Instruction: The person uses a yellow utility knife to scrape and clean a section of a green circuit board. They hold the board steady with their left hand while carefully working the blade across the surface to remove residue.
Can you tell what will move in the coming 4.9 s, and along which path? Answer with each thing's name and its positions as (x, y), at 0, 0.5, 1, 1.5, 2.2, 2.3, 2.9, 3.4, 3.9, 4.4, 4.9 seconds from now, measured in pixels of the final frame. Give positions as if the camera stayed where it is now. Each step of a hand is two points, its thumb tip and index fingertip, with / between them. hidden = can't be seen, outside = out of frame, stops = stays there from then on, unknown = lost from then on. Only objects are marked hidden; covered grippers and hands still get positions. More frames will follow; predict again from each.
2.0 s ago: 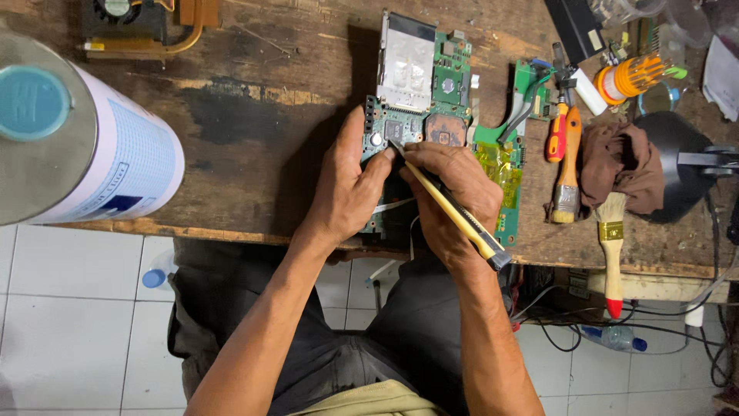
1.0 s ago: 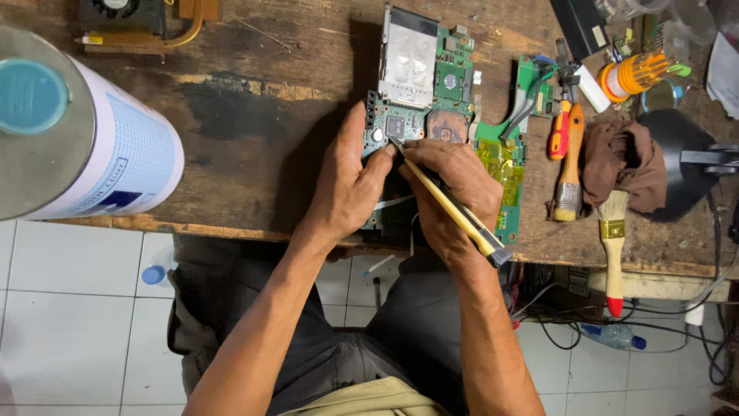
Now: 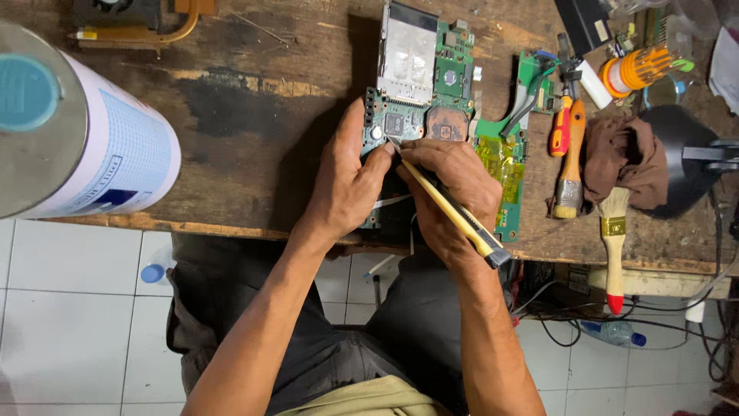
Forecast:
yellow utility knife: (453, 207) (453, 203) (457, 201) (461, 199) (476, 198) (471, 198) (473, 193) (499, 160) (503, 122) (477, 196) (459, 206)
left hand: (398, 143)/(368, 91) (399, 144)/(371, 90) (393, 149)/(368, 100) (398, 147)/(374, 97) (405, 141)/(374, 89) (405, 141)/(372, 89) (397, 140)/(368, 94) (411, 149)/(372, 86) (391, 160)/(377, 75) stops
right hand: (401, 161)/(400, 157) (403, 159)/(403, 153) (403, 160)/(403, 154) (404, 160)/(405, 154) (417, 154)/(420, 148) (414, 155)/(417, 149) (427, 153)/(434, 143) (436, 143)/(443, 129) (429, 128)/(432, 118) (425, 155)/(430, 142) (415, 167)/(423, 156)

